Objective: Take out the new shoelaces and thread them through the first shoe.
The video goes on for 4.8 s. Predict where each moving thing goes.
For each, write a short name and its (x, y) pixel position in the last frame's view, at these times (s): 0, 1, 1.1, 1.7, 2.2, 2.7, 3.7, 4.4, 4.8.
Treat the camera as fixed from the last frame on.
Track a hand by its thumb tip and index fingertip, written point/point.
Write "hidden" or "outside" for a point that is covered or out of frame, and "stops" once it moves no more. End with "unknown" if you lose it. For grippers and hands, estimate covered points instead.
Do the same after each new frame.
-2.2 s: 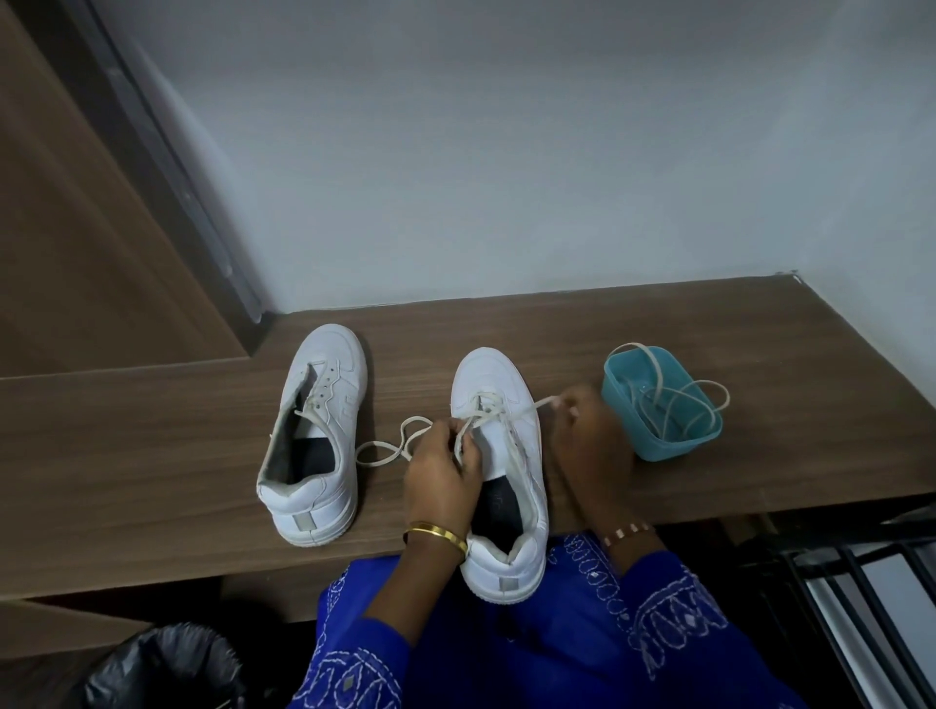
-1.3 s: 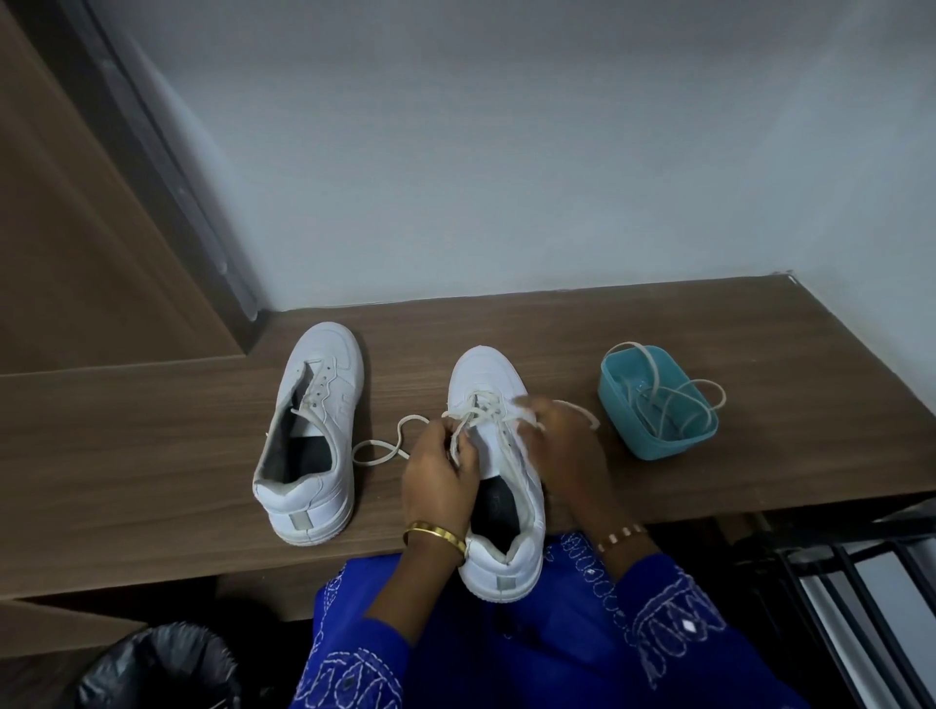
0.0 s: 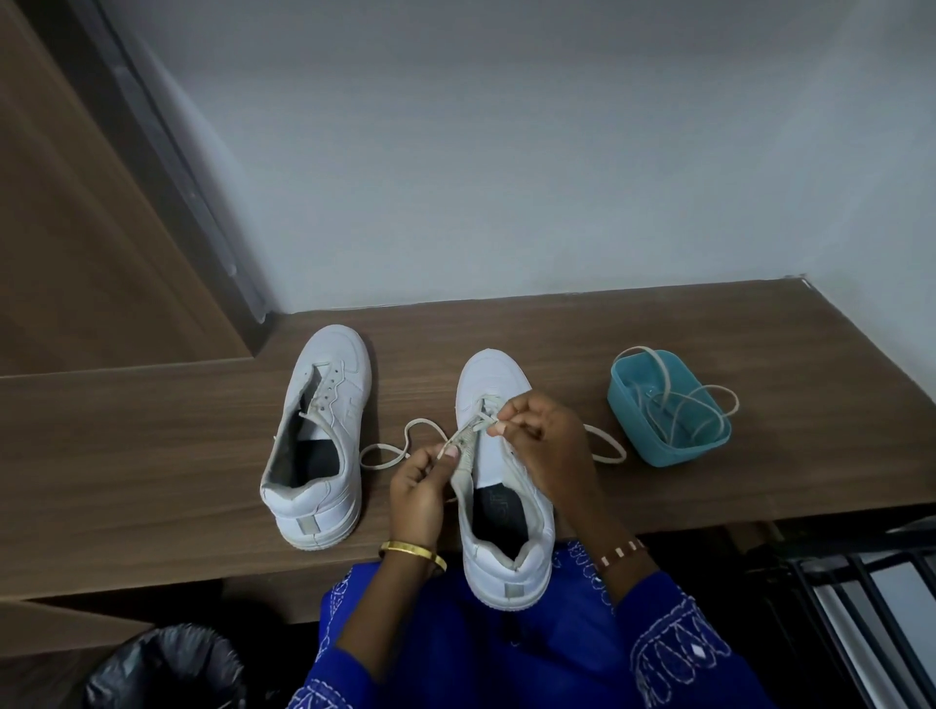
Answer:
off-white shoelace: (477, 424) (467, 435) (466, 437) (477, 435) (448, 439) (459, 437) (448, 434) (454, 452) (460, 432)
left hand: (458, 450)/(463, 456) (451, 443)/(468, 439) (459, 441)/(468, 442) (437, 431)/(443, 425) (356, 413)/(371, 417) (439, 432)/(447, 438) (414, 426)/(418, 417) (446, 451)/(457, 479) (463, 427)/(477, 441)
right hand: (500, 428)/(500, 429) (478, 433)/(468, 435) (481, 436)/(472, 431) (499, 463)/(522, 465) (509, 456)/(533, 464) stops

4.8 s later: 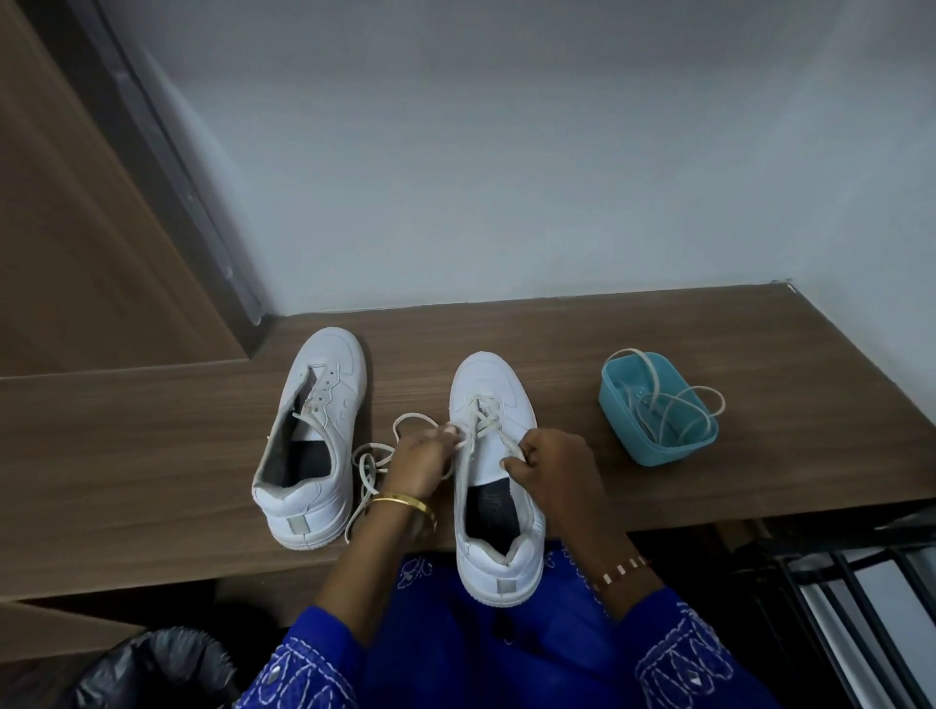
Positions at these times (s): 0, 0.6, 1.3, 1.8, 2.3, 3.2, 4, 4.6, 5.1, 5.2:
off-white shoelace: (453, 431) (448, 427) (448, 399) (475, 393) (454, 403) (487, 419) (484, 428) (488, 424) (492, 424) (496, 423)
left hand: (456, 426)/(471, 440) (422, 359)/(431, 361) (397, 361)/(402, 389) (468, 390)/(476, 365) (394, 397)/(404, 401) (489, 411)/(497, 405) (490, 422)/(480, 413) (499, 432)/(501, 432) (500, 433)/(509, 442) (499, 434)/(502, 459)
right hand: (506, 452)/(528, 464) (496, 417)/(514, 422) (538, 330)/(530, 341) (480, 375)/(490, 382) (553, 371)/(548, 378) (502, 410)/(507, 407) (510, 457)/(519, 451) (517, 457)/(523, 452) (509, 458)/(518, 455) (518, 441)/(518, 449)

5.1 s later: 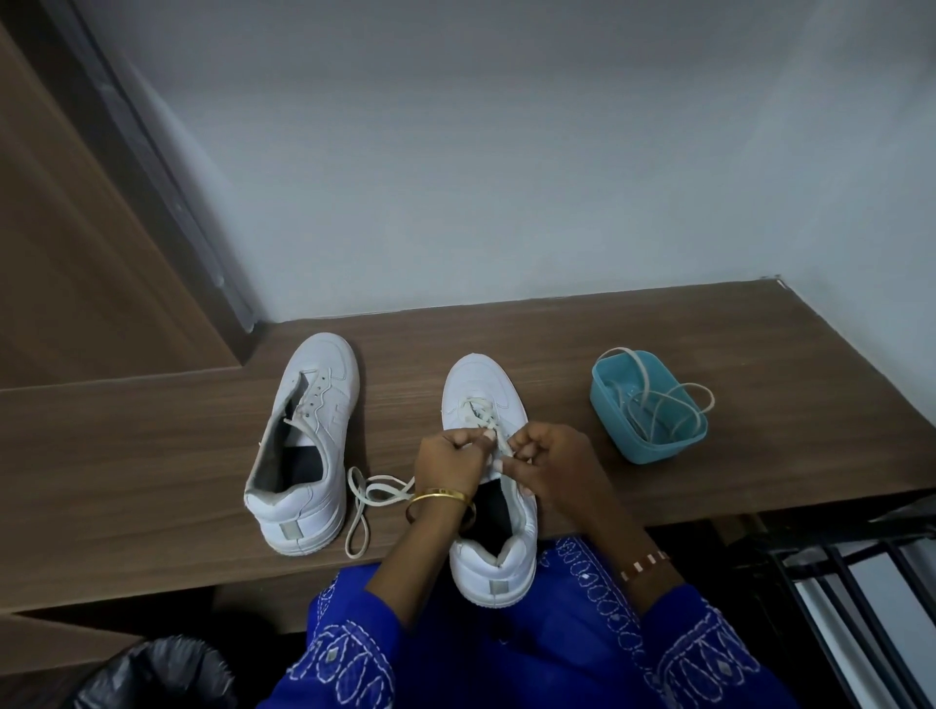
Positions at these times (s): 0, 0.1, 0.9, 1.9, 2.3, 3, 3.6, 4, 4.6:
off-white shoelace: (483, 425) (486, 425) (488, 423) (472, 434) (488, 429) (480, 432) (482, 431) (469, 435) (462, 438)
left hand: (491, 435)/(500, 443) (490, 435)/(493, 460) (494, 459)/(466, 456) (463, 459)/(457, 463) (456, 459)/(451, 467) (456, 457)/(450, 470) (459, 455)/(456, 461) (441, 458)/(443, 472) (440, 460)/(448, 469)
right hand: (499, 459)/(509, 456) (509, 442)/(508, 450) (561, 374)/(561, 378) (509, 444)/(505, 441) (594, 408)/(590, 392) (509, 439)/(503, 431) (537, 406)/(563, 427) (495, 445)/(485, 437) (473, 450)/(469, 456)

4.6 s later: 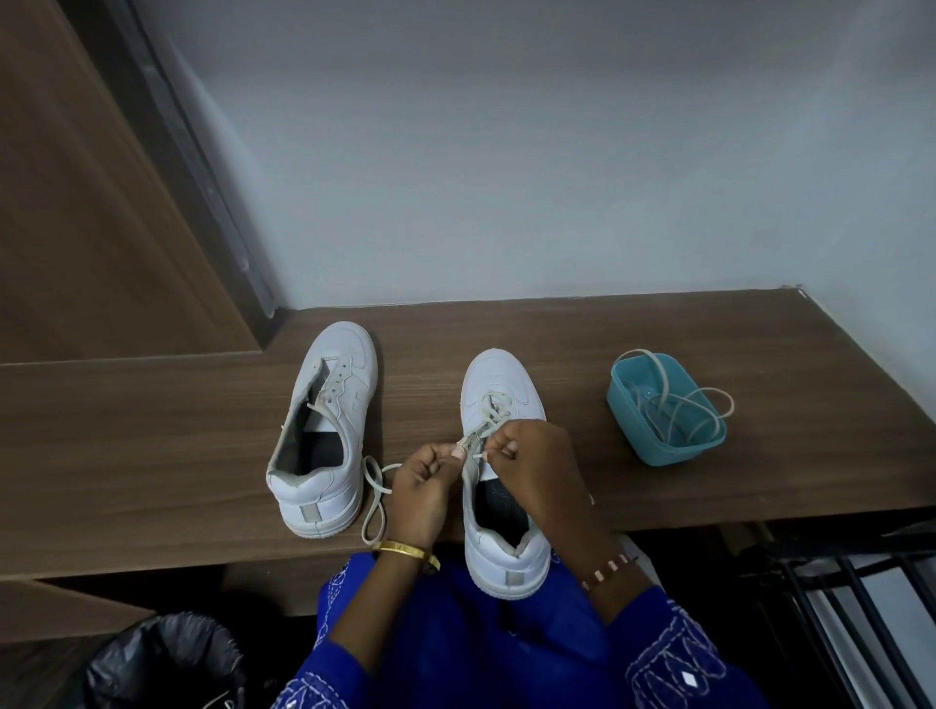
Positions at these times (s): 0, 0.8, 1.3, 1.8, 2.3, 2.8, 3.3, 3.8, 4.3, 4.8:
white sneaker: (503, 474) (502, 473) (500, 473) (500, 473) (500, 472) (501, 448) stops
off-white shoelace: (483, 430) (476, 435) (459, 442) (461, 439) (480, 434) (459, 421) (463, 416) (459, 424) stops
left hand: (460, 451)/(468, 459) (462, 439)/(474, 452) (370, 390)/(392, 401) (407, 411)/(417, 430) (451, 462)/(461, 447) (398, 400)/(406, 400) (447, 431)/(447, 386) (411, 446)/(418, 441) (442, 440)/(439, 451) (444, 438)/(446, 423)
right hand: (493, 443)/(488, 448) (482, 435)/(480, 435) (490, 489)/(543, 487) (517, 510)/(539, 479) (518, 502)/(541, 478) (544, 453)/(553, 456) (537, 457)/(553, 463) (539, 456)/(559, 462) (539, 446)/(543, 447) (538, 442)/(546, 442)

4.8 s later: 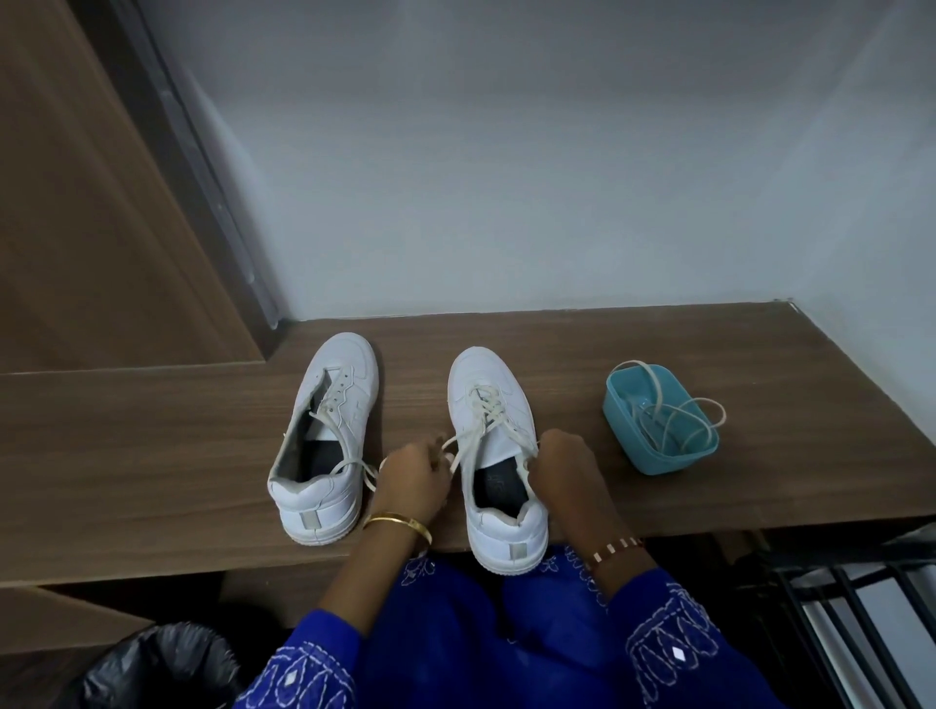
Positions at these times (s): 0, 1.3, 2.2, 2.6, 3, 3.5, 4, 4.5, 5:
off-white shoelace: (461, 440) (453, 417) (481, 413) (493, 415) (492, 423) (487, 415) (487, 417) (494, 417) (506, 421)
left hand: (443, 446)/(446, 432) (388, 404)/(393, 388) (449, 406)/(452, 436) (494, 411)/(504, 407) (488, 427)/(496, 425) (488, 422)/(486, 426) (501, 431)/(503, 428) (505, 429)/(507, 437) (498, 460)/(461, 431)
right hand: (536, 451)/(543, 451) (519, 370)/(523, 404) (523, 405)/(516, 406) (513, 407)/(512, 405) (507, 448)/(517, 431) (515, 442)/(518, 433) (520, 441)/(521, 435) (530, 425)/(520, 423) (649, 368)/(638, 364)

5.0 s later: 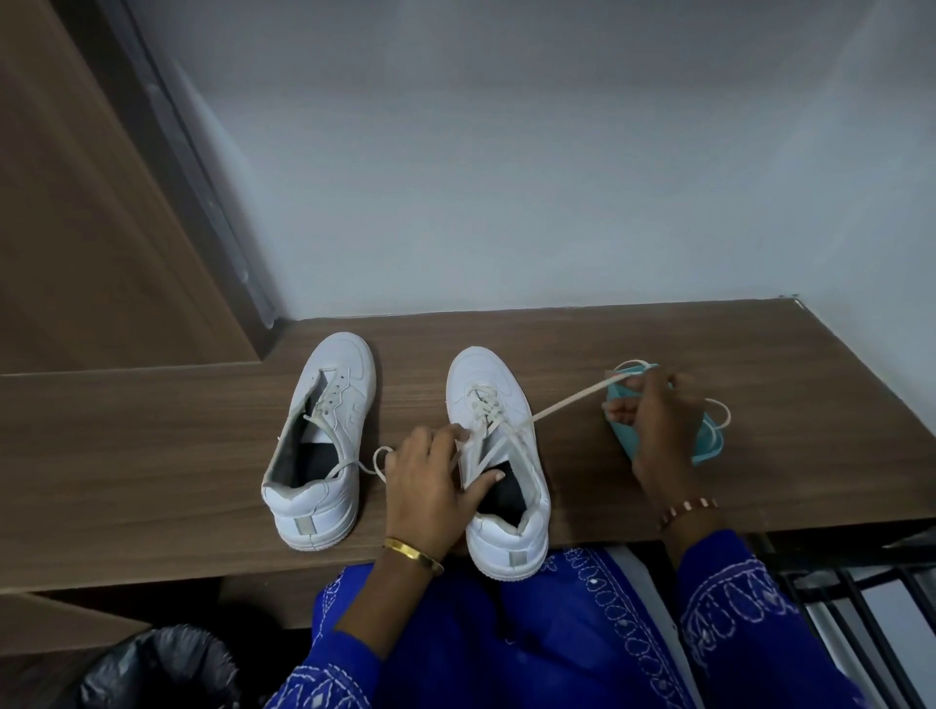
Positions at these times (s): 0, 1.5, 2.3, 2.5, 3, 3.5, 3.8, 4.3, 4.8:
off-white shoelace: (505, 424) (493, 434) (483, 431) (488, 428) (487, 432) (489, 424) (489, 413) (497, 336) (502, 365)
left hand: (496, 465)/(459, 435) (474, 461)/(464, 453) (486, 452)/(489, 443) (459, 434)/(478, 444) (441, 432)/(459, 432) (432, 391)/(451, 393) (438, 331)/(460, 339) (518, 330)/(536, 368) (500, 322)/(521, 360)
right hand: (652, 370)/(640, 366) (563, 423)/(555, 396) (524, 430)/(523, 441) (530, 432)/(531, 450) (540, 434)/(541, 455) (527, 395)/(559, 423) (527, 308)/(570, 345) (490, 173)/(470, 204) (519, 326)/(515, 343)

